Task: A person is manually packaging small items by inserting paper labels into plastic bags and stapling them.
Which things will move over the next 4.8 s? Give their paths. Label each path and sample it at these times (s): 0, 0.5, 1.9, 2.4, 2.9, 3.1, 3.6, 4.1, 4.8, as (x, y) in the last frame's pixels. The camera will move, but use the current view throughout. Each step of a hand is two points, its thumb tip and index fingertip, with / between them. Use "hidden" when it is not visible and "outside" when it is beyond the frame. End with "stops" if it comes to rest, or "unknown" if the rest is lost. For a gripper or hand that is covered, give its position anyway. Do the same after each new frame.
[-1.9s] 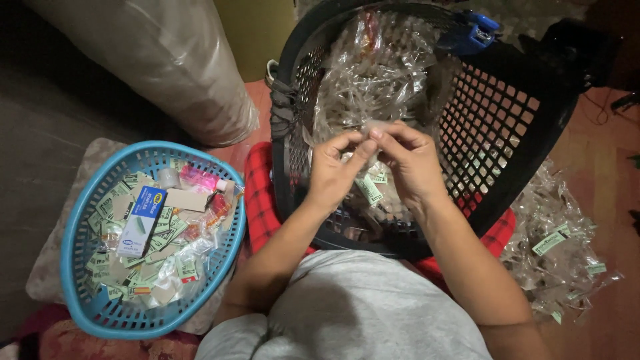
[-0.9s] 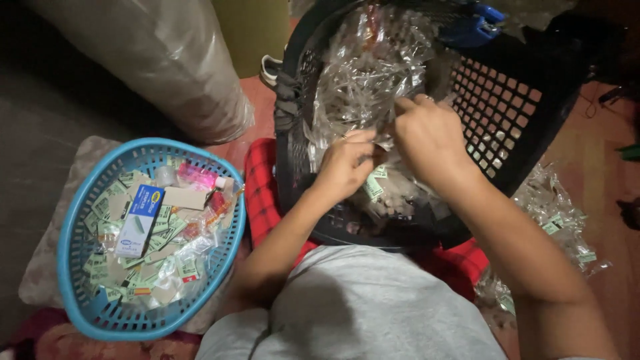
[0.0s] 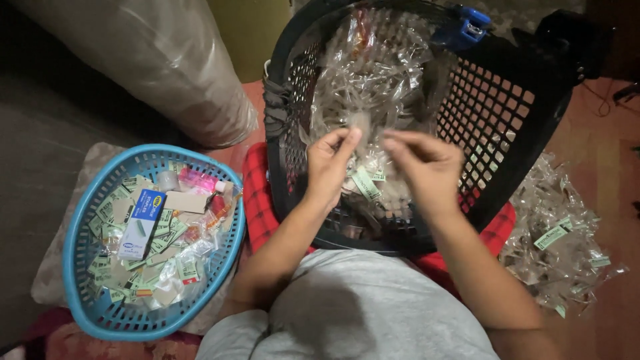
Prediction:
blue stapler: (465, 27) (465, 27) (465, 27) (465, 27) (465, 27) (465, 27) (462, 25) (414, 76) (400, 109)
bunch of small clear plastic packets: (358, 138) (379, 150) (411, 165) (382, 168) (381, 170) (382, 169) (367, 167) (379, 169) (380, 176)
folded cardboard label: hidden hidden (381, 151) (375, 140) (376, 143) (377, 141) (360, 142) (369, 146) (374, 148)
left hand: (360, 134)/(364, 136) (375, 142)/(379, 148) (372, 159)/(373, 148) (368, 136)/(382, 126) (389, 151)/(376, 125) (386, 148)/(383, 147) (362, 150)/(363, 150) (378, 148)/(365, 163) (381, 151)/(361, 164)
right hand: (381, 140)/(389, 130) (376, 129)/(378, 126) (406, 132)/(409, 133) (382, 148)/(419, 106) (384, 141)/(388, 142) (387, 139)/(388, 143) (438, 36)/(466, 7) (414, 62)/(411, 55) (422, 76)/(397, 108)

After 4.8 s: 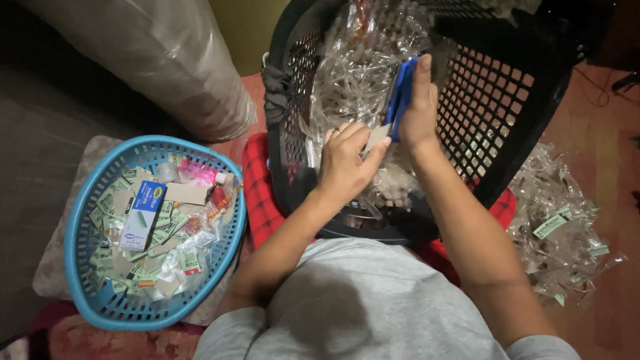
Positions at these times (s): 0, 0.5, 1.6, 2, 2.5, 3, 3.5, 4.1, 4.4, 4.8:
blue stapler: (402, 96) hidden (451, 16) stops
bunch of small clear plastic packets: (382, 165) (383, 143) (379, 197) stops
folded cardboard label: (376, 137) (372, 117) (404, 227) stops
bunch of small clear plastic packets: hidden hidden (347, 130) (353, 135) (348, 135) (369, 146) (374, 150) (361, 135) (372, 137) (374, 140)
left hand: (383, 140)/(363, 154) (363, 124)/(368, 131) (343, 120)/(344, 120) (358, 130)/(353, 119) (352, 122)/(353, 113) (367, 154)/(366, 139) (381, 138)/(378, 148) (364, 115)/(352, 88) (368, 117)/(354, 82) (377, 129)/(351, 72)

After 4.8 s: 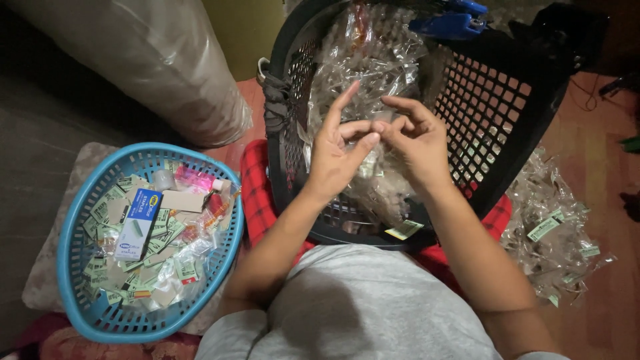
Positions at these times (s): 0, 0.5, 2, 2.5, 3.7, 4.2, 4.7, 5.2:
bunch of small clear plastic packets: (374, 144) (374, 143) (388, 166) (374, 152) (366, 142) (372, 142) (378, 154) (367, 139)
left hand: (377, 133)/(351, 77) (371, 136)/(349, 74) (383, 163)/(391, 153) (375, 131)/(375, 127) (364, 122)/(367, 123) (376, 134)/(375, 129) (375, 144)/(376, 141) (364, 125)/(368, 126)
right hand: (372, 126)/(385, 98) (370, 125)/(375, 113) (400, 74)/(402, 74) (395, 175)/(394, 171) (360, 126)/(372, 100) (366, 119)/(369, 113) (403, 83)/(401, 81) (362, 118)/(370, 97)

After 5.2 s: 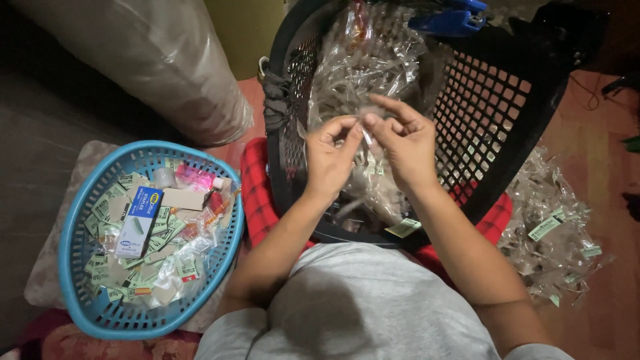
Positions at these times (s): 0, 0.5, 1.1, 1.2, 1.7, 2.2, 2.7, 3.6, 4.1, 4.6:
bunch of small clear plastic packets: (368, 138) (370, 138) (342, 134) (342, 137) (352, 143) (378, 151) (389, 163) (373, 143) (382, 148) (392, 145)
left hand: (365, 124)/(369, 125) (367, 124)/(374, 126) (338, 122)/(340, 114) (336, 125)/(337, 117) (352, 133)/(356, 125) (372, 141)/(375, 138) (387, 155)/(393, 153) (373, 126)/(377, 129) (385, 132)/(388, 133) (393, 162)/(400, 143)
right hand: (363, 117)/(371, 96) (370, 114)/(372, 109) (389, 103)/(388, 91) (401, 108)/(395, 87) (383, 79)/(387, 80) (384, 104)/(369, 98) (408, 99)/(405, 82) (368, 122)/(372, 114) (377, 124)/(381, 122) (396, 122)/(397, 123)

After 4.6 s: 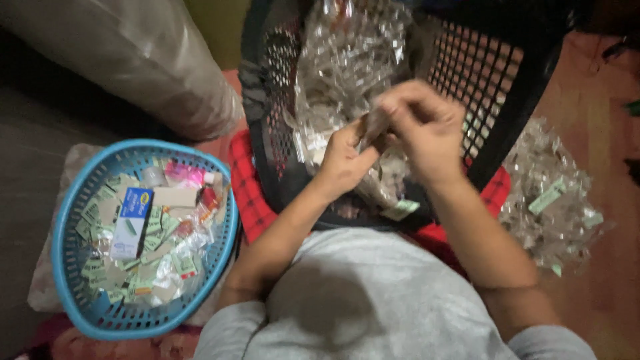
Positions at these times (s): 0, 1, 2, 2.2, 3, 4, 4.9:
blue stapler: outside outside outside outside outside (395, 76) outside
bunch of small clear plastic packets: (378, 186) (451, 182) hidden hidden hidden hidden hidden
bunch of small clear plastic packets: (378, 128) (495, 135) (381, 141) (380, 142) (358, 141) (374, 144) (398, 178)
folded cardboard label: hidden (380, 128) (379, 110) (379, 114) (356, 114) (364, 114) (396, 201)
left hand: (383, 146)/(389, 126) (371, 130)/(373, 131) (369, 122)/(373, 112) (375, 122)/(374, 119) (349, 123)/(341, 139) (370, 117)/(354, 138) (399, 206)/(390, 191)
right hand: (380, 103)/(382, 105) (517, 84)/(518, 89) (369, 116)/(383, 101) (374, 117)/(379, 109) outside (410, 29)/(397, 75) outside

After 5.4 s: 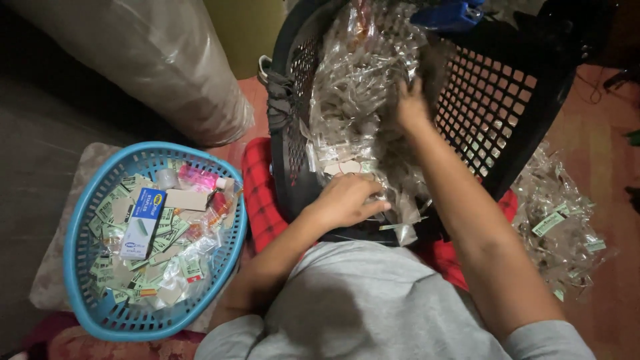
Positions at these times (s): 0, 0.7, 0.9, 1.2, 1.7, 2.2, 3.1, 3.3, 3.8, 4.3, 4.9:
bunch of small clear plastic packets: hidden hidden hidden hidden hidden (321, 108) (389, 133) (384, 130) (376, 133) (376, 144) (374, 149)
left hand: (387, 205)/(379, 197) (390, 203)/(383, 196) (375, 193)/(365, 181) (362, 183)/(359, 157) (370, 158)/(352, 135) (341, 114)/(343, 107) (389, 122)/(396, 118) (383, 126)/(366, 93) (362, 107)/(363, 78) (375, 119)/(374, 92) (377, 128)/(381, 114)
right hand: (407, 108)/(402, 90) (389, 90)/(392, 59) (436, 82)/(425, 74) (419, 111)/(414, 114) (341, 115)/(357, 102) (350, 109)/(338, 90) (422, 98)/(425, 102) (396, 118)/(400, 104) (364, 156)/(368, 149) (364, 162)/(371, 161) (363, 166)/(368, 165)

